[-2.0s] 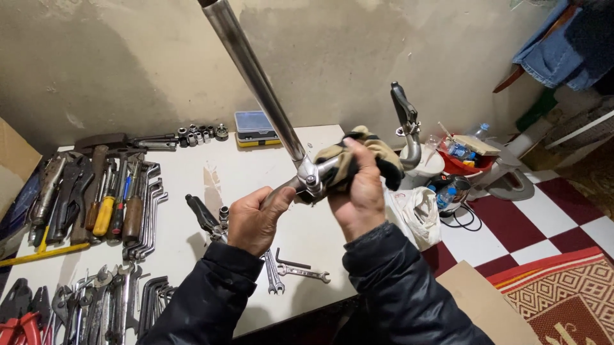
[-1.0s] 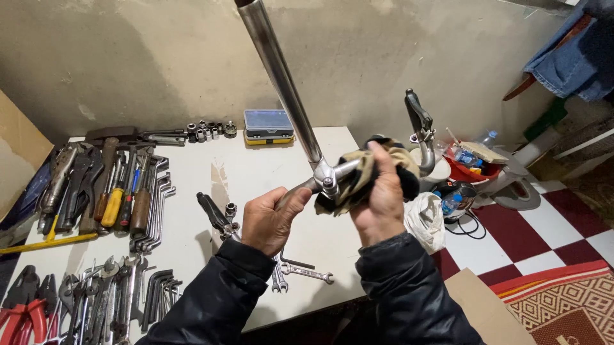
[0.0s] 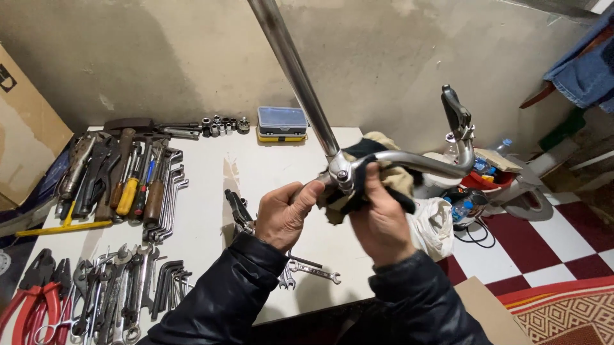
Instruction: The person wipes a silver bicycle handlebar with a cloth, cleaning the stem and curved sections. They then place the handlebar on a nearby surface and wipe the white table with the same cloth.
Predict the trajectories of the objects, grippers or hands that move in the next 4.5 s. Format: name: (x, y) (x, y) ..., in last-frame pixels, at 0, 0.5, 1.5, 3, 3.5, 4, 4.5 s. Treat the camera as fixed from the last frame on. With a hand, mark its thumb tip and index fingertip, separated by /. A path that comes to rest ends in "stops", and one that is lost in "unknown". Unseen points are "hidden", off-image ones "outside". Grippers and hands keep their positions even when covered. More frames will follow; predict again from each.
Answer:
silver bicycle handlebar with stem: (341, 171) (334, 168) (335, 172) (315, 154) (278, 140) (268, 146) (241, 158)
beige and black striped cloth: (369, 177) (413, 169) (433, 174) (363, 199) (318, 252) (335, 260) (320, 256)
left hand: (322, 183)/(309, 209) (317, 180)/(304, 211) (317, 184)/(304, 212) (293, 170)/(289, 198) (249, 159)/(273, 197) (252, 154)/(288, 158) (216, 150)/(253, 154)
right hand: (374, 166)/(354, 157) (459, 142)/(430, 132) (470, 139)/(452, 147) (368, 202)/(357, 188) (278, 272)/(274, 264) (305, 255)/(299, 235) (308, 262)/(318, 248)

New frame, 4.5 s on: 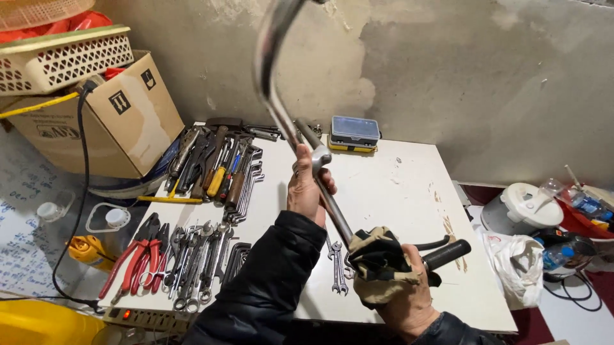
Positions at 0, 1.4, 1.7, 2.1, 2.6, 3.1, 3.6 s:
silver bicycle handlebar with stem: (318, 158) (330, 168) (341, 174) (338, 180) (339, 187) (331, 185) (341, 189)
beige and black striped cloth: (380, 265) (368, 174) (377, 177) (373, 179) (378, 182) (367, 180) (394, 170)
left hand: (298, 148)/(328, 156) (326, 155)/(351, 149) (318, 158)/(347, 148) (318, 167)/(341, 160) (310, 167)/(358, 168) (305, 168)/(344, 167) (314, 164)/(353, 181)
right hand: (366, 269)/(378, 258) (349, 177)/(357, 171) (380, 142)/(375, 164) (371, 142)/(372, 155) (363, 142)/(370, 143) (370, 142)/(373, 159) (399, 136)/(396, 144)

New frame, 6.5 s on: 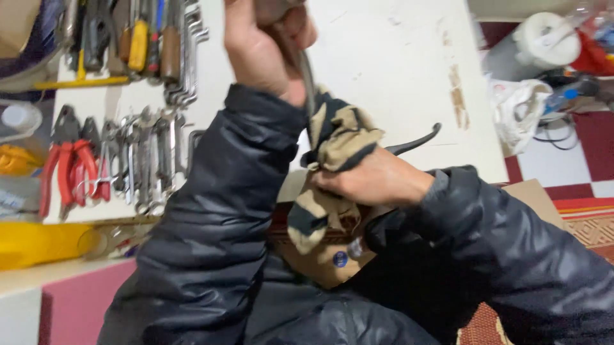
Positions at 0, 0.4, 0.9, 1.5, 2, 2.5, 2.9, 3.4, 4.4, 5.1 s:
silver bicycle handlebar with stem: (276, 10) outside outside outside outside outside outside outside outside outside
beige and black striped cloth: (338, 149) (317, 154) (471, 97) (381, 139) (374, 151) (359, 162) (349, 172) (430, 68) (387, 102) (387, 102)
left hand: outside/(274, 12) outside outside outside outside outside outside outside outside outside
right hand: (313, 181)/(326, 174) (332, 164)/(325, 146) (559, 92)/(535, 84) (391, 156)/(395, 138) (410, 140)/(405, 141) (390, 184)/(401, 180) (407, 159)/(402, 164) (458, 81)/(470, 51) outside outside

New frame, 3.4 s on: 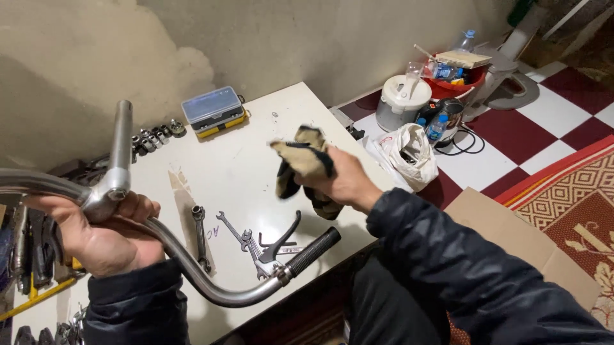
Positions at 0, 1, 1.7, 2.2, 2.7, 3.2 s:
silver bicycle handlebar with stem: (104, 197) (288, 131) (391, 127) (444, 101) (418, 94) (410, 98)
beige and black striped cloth: (305, 165) (292, 206) stops
left hand: (56, 208)/(118, 205) (264, 133)/(289, 123) (377, 122)/(378, 123) (355, 216)/(335, 202) (355, 250)/(332, 203) (338, 224)/(334, 215)
right hand: (295, 183)/(303, 157) (248, 133)/(262, 120) (376, 104)/(382, 102) (434, 110)/(434, 103) (410, 100)/(409, 99) (405, 101)/(405, 102)

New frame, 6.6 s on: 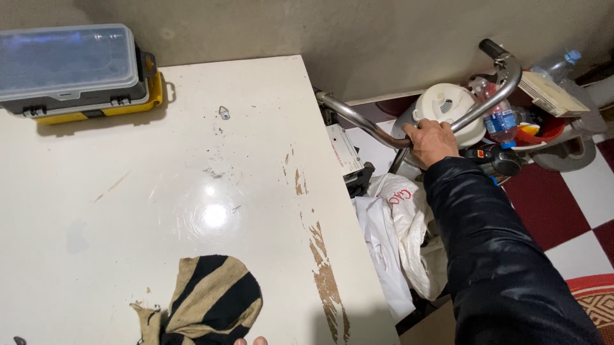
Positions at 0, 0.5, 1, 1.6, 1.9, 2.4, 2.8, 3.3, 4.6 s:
beige and black striped cloth: (209, 305) (209, 305) (209, 305) (209, 305) (209, 305) (209, 305) (221, 274) outside (283, 150)
right hand: (416, 139)/(407, 131) (415, 135)/(408, 123) (440, 156)/(453, 134) (452, 338)/(454, 321) outside outside (252, 339)/(193, 314) outside/(319, 310) (292, 163)/(288, 140)

